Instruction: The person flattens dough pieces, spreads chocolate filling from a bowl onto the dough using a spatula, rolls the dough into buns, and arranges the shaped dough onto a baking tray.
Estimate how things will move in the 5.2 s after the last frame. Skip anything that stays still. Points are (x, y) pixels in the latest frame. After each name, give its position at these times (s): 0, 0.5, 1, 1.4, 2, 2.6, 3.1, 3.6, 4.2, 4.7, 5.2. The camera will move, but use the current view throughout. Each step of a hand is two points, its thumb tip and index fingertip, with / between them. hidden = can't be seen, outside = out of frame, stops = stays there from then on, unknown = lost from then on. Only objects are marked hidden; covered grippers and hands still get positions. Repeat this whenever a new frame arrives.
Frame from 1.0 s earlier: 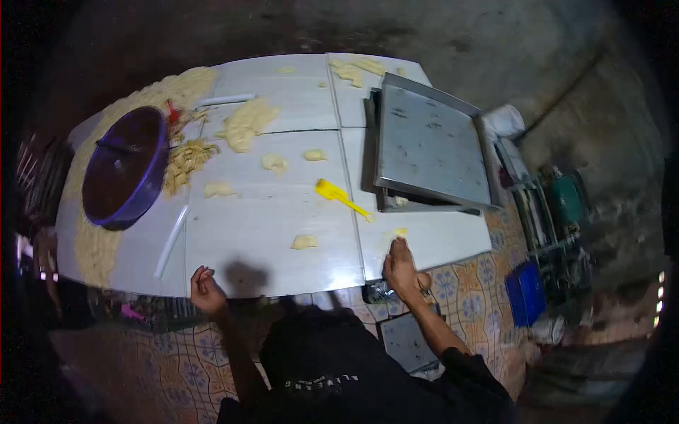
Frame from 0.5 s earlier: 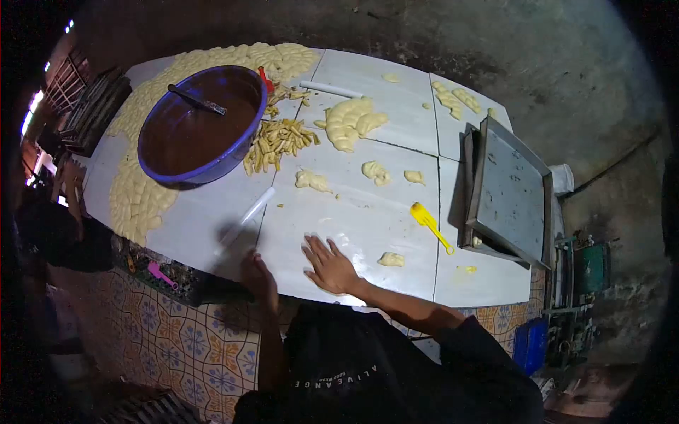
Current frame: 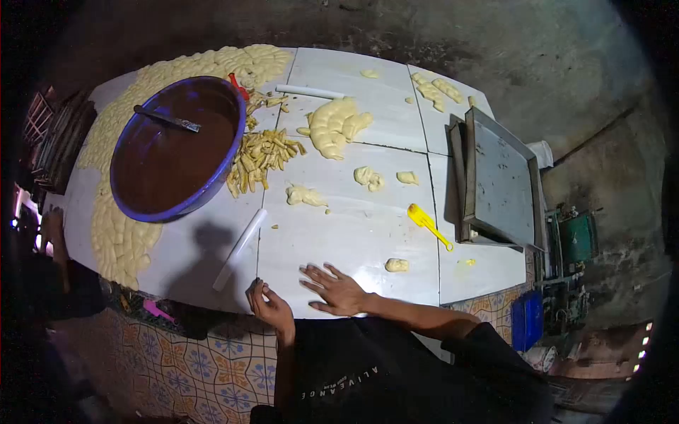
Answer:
small dough piece: (397, 265) (397, 265) (383, 264) (349, 266) (348, 264) (350, 259) stops
white rolling pin: (240, 249) (240, 249) (240, 249) (240, 249) (240, 249) (350, 265) (347, 232) (350, 279) (352, 229) (314, 229) (236, 284)
yellow plastic spatula: (426, 224) (426, 224) (426, 224) (426, 224) (426, 224) (426, 224) (426, 224) (426, 224) (426, 224) (421, 223) (291, 189)
left hand: (263, 283)/(263, 279) (271, 283)/(273, 280) (342, 274)/(341, 261) (345, 271)/(338, 258) (318, 269)/(299, 243) (341, 268)/(339, 250) (329, 199)/(315, 176) (323, 285)/(323, 272) (336, 191)/(318, 170) (319, 237)/(320, 208) (241, 284)/(232, 268)
right hand: (314, 303)/(304, 277) (310, 288)/(309, 260) (383, 266)/(383, 255) (360, 269)/(359, 249) (366, 280)/(364, 261) (373, 268)/(373, 252) (379, 222)/(381, 209) (382, 284)/(384, 270) (388, 215)/(392, 202) (425, 233)/(432, 229) (304, 197)/(285, 184)

